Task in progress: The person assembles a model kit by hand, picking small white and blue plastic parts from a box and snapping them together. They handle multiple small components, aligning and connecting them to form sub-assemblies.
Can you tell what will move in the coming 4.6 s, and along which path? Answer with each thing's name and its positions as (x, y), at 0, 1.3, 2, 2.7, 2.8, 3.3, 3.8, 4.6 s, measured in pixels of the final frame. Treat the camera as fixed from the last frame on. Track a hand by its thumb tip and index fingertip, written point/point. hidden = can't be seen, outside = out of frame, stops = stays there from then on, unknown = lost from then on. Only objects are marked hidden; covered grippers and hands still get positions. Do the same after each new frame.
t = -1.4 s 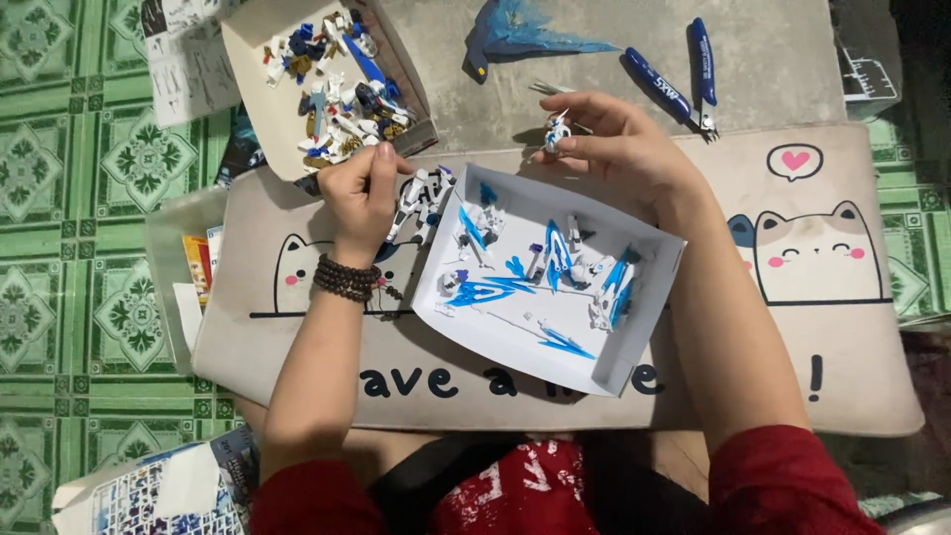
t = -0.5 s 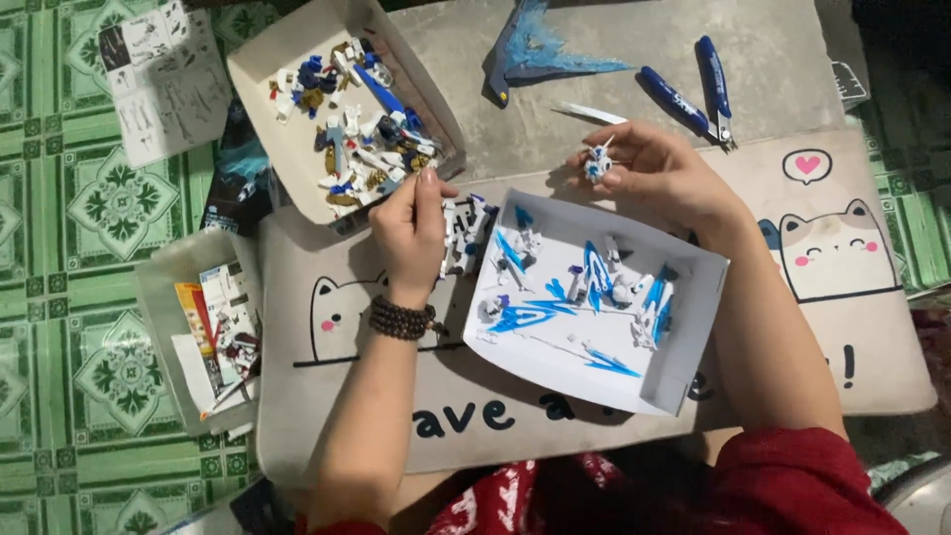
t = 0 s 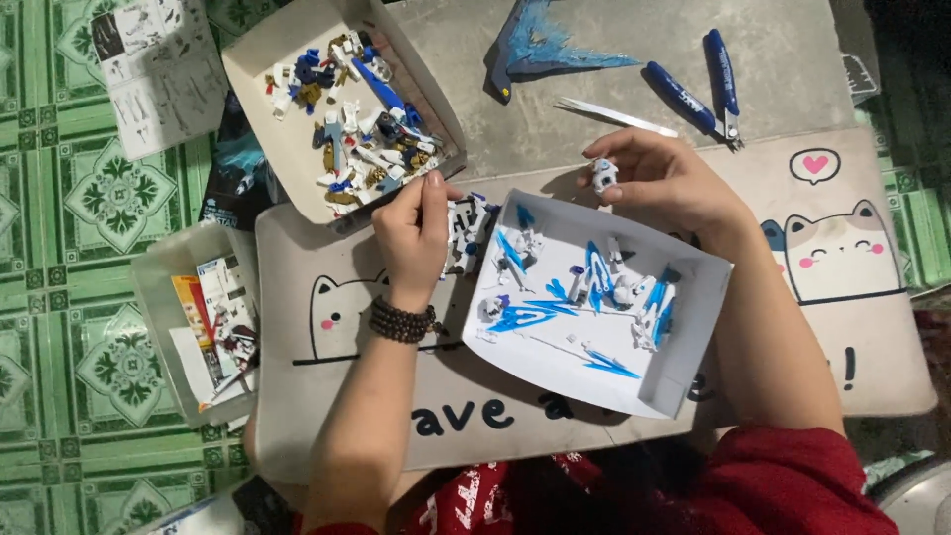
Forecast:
white and light-blue model head with antennae: (605, 175) (582, 161) (613, 175) (625, 138) (618, 153) (591, 202) (600, 287) hidden
small white armor piece: hidden hidden (547, 192) (526, 177) (504, 164) (486, 146) (563, 197) (557, 190)
left hand: (428, 172)/(461, 197) (527, 250)/(561, 223) (540, 204)/(558, 180) (525, 190)/(526, 145) (503, 182)/(489, 130) (468, 163)/(473, 158) (549, 198)/(548, 199) (547, 189)/(547, 193)
right hand: (608, 199)/(589, 155) (594, 180)/(578, 140) (614, 191)/(604, 160) (637, 153)/(623, 99) (634, 169)/(611, 131) (608, 214)/(583, 189) (626, 317)/(607, 284) (514, 324)/(498, 323)

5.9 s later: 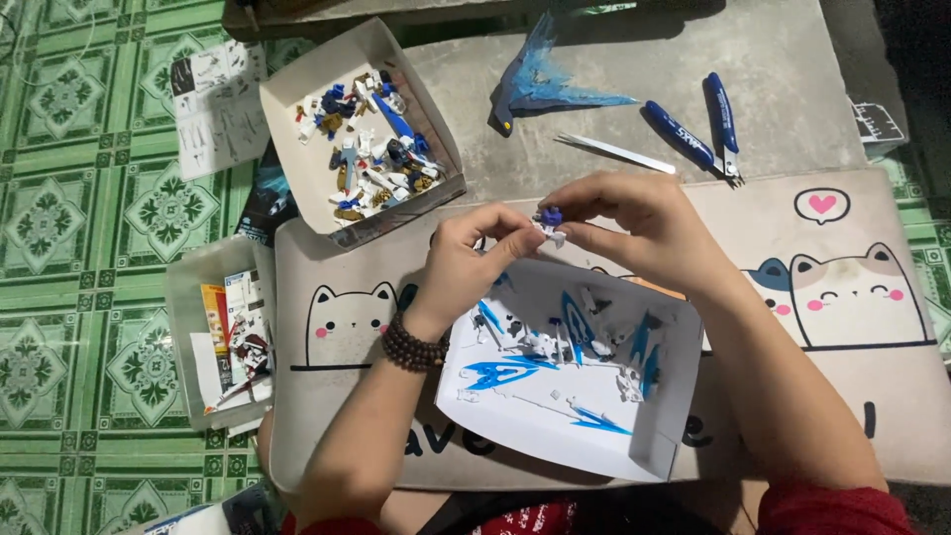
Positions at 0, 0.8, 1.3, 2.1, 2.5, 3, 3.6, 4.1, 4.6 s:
small white armor piece: (553, 235) (540, 225) (535, 226) (542, 227) (542, 231) (540, 233) (557, 214) (557, 221) (552, 223)
dark blue and grey model torso piece: (548, 217) (539, 210) (538, 213) (547, 213) (548, 216) (547, 219) (565, 197) (563, 205) (559, 206)
small white piece with purple tip: (558, 316) (558, 316) (558, 316) (558, 316) (558, 316) (558, 316) (558, 316) (561, 294) (565, 273)
left hand: (542, 231)/(538, 237) (536, 223)/(524, 240) (543, 228)/(524, 239) (547, 231)/(533, 242) (538, 241)/(532, 246) (538, 242)/(532, 248) (536, 269)/(545, 269) (549, 332)/(551, 323) (556, 285)/(569, 273)
right hand: (561, 234)/(547, 202) (560, 235)/(541, 193) (558, 235)/(535, 195) (561, 226)/(541, 196) (560, 239)/(535, 206) (553, 239)/(534, 207) (576, 214)/(557, 186) (573, 218)/(556, 194) (569, 222)/(551, 194)

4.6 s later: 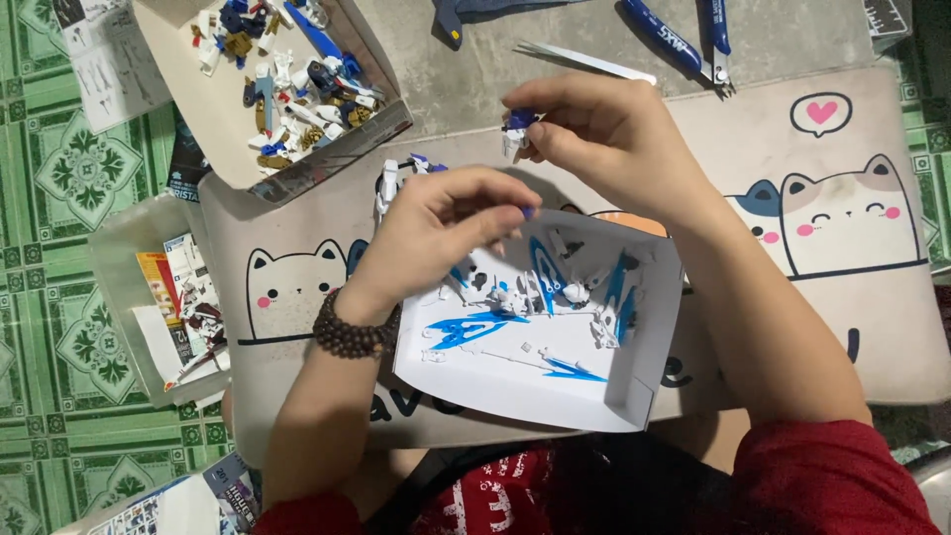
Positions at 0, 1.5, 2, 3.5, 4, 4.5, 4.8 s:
dark blue and grey model torso piece: (519, 120) (505, 139) (504, 141) (490, 155) (502, 158) (510, 153) (511, 147)
small white piece with purple tip: (528, 213) (507, 167) (506, 164) (503, 168) (509, 178) (514, 170) (512, 164)
left hand: (521, 221)/(536, 205) (493, 160)/(508, 160) (499, 159)/(506, 155) (493, 163)/(497, 168) (502, 165)/(506, 170) (516, 172)/(513, 161) (508, 166)/(514, 155)
right hand: (533, 140)/(510, 105) (517, 155)/(485, 118) (517, 158)/(485, 121) (514, 160)/(477, 134) (526, 172)/(493, 142) (526, 163)/(498, 135) (533, 152)/(501, 130)

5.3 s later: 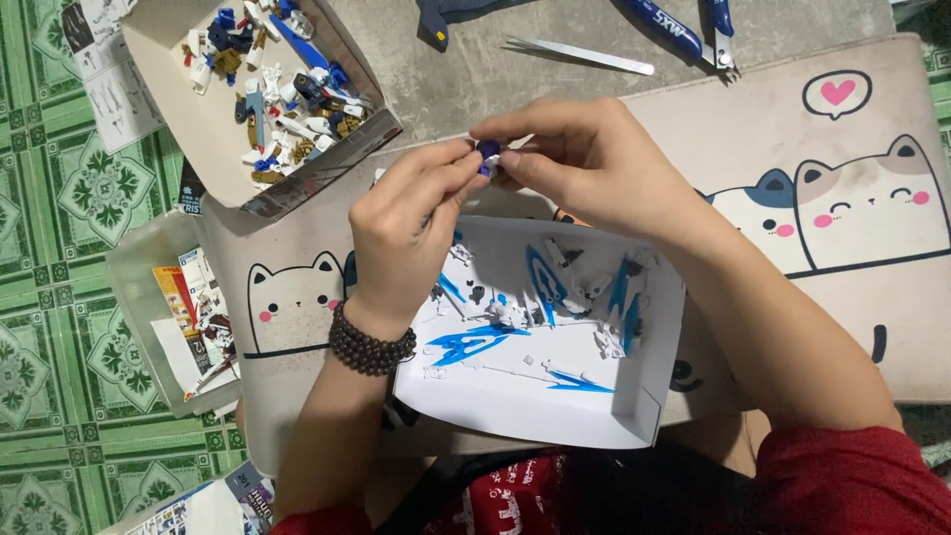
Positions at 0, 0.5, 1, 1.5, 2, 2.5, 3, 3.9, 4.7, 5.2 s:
small white armor piece: hidden (486, 171) (482, 194) (487, 185) (490, 191) (495, 195) hidden hidden hidden hidden
dark blue and grey model torso piece: (487, 150) (485, 152) (480, 176) (483, 168) (483, 172) (487, 175) hidden hidden (487, 142) (469, 178)
small white piece with purple tip: (484, 171) (480, 180) (482, 205) (484, 201) (484, 211) (476, 219) (471, 192) (468, 183) (479, 215) (483, 210)
left hand: (470, 178)/(479, 158) (473, 183)/(475, 163) (474, 197)/(474, 185) (490, 205)/(474, 191) (486, 210)/(474, 199) (485, 224)/(466, 208) (466, 206)/(455, 193) (465, 188)/(453, 170) (484, 220)/(466, 215) (485, 212)/(469, 209)
right hand: (508, 166)/(475, 133) (501, 169)/(476, 138) (498, 210)/(475, 170) (513, 189)/(469, 150) (512, 217)/(471, 158) (523, 203)/(477, 153) (485, 211)/(469, 188) (487, 194)/(487, 195) (501, 179)/(455, 98) (498, 195)/(456, 163)

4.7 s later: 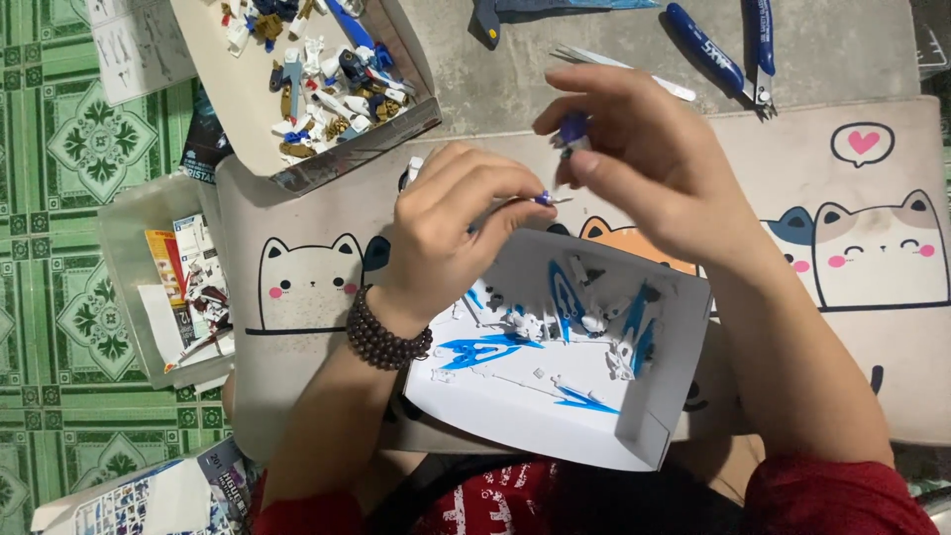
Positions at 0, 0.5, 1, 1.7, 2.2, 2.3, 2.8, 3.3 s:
dark blue and grey model torso piece: (572, 129) (544, 163) (540, 171) (526, 174) (523, 173) (524, 170) (526, 156) (530, 161)
small white piece with purple tip: (548, 199) (551, 195) (545, 195) (512, 162) (544, 178) (545, 176) (547, 169) (550, 177)
left hand: (549, 205)/(539, 196) (551, 198)/(539, 192) (548, 193)/(531, 183) (533, 186)/(516, 119) (532, 187)/(525, 137) (538, 187)/(525, 136) (548, 182)/(534, 138) (542, 201)/(541, 135)
right hand: (576, 167)/(554, 81) (566, 184)/(536, 145) (563, 186)/(539, 161) (576, 197)/(529, 163) (555, 204)/(520, 163) (553, 209)/(518, 154) (556, 201)/(566, 132) (557, 198)/(549, 140)

